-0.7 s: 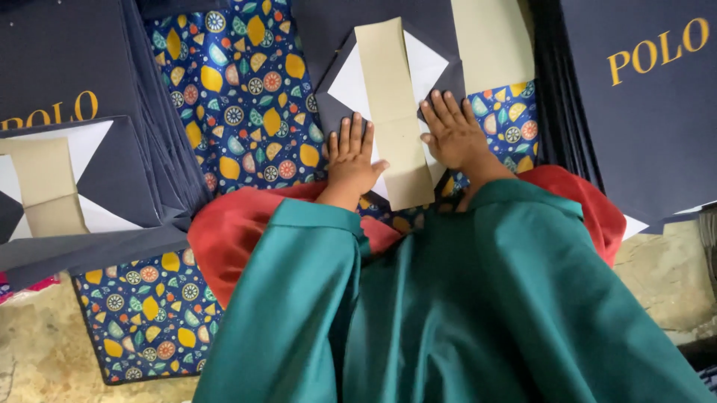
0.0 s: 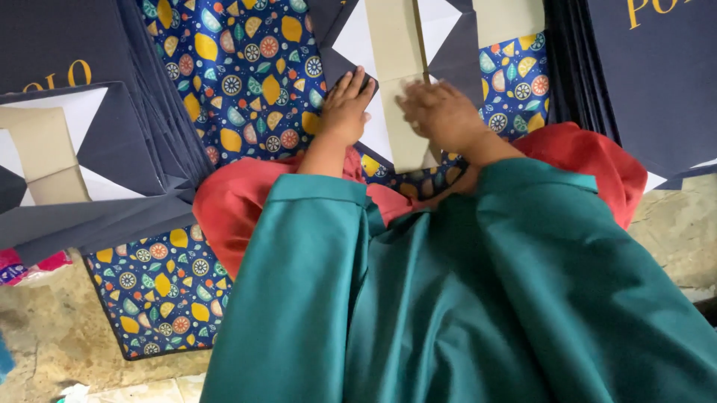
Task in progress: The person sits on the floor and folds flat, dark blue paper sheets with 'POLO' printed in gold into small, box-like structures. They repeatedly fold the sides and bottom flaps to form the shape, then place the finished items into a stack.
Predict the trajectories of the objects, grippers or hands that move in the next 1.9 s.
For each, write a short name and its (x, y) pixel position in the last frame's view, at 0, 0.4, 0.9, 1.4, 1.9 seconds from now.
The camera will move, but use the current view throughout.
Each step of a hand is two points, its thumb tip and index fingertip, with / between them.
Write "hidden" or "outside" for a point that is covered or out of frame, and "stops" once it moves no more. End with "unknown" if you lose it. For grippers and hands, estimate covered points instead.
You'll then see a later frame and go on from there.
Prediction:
left hand: (367, 115)/(374, 81) (355, 109)/(373, 84) (351, 108)/(373, 82) (375, 115)/(369, 80) (377, 117)/(367, 77)
right hand: (411, 122)/(395, 95) (374, 139)/(355, 133) (394, 166)/(381, 159) (462, 132)/(442, 113) (460, 148)/(453, 125)

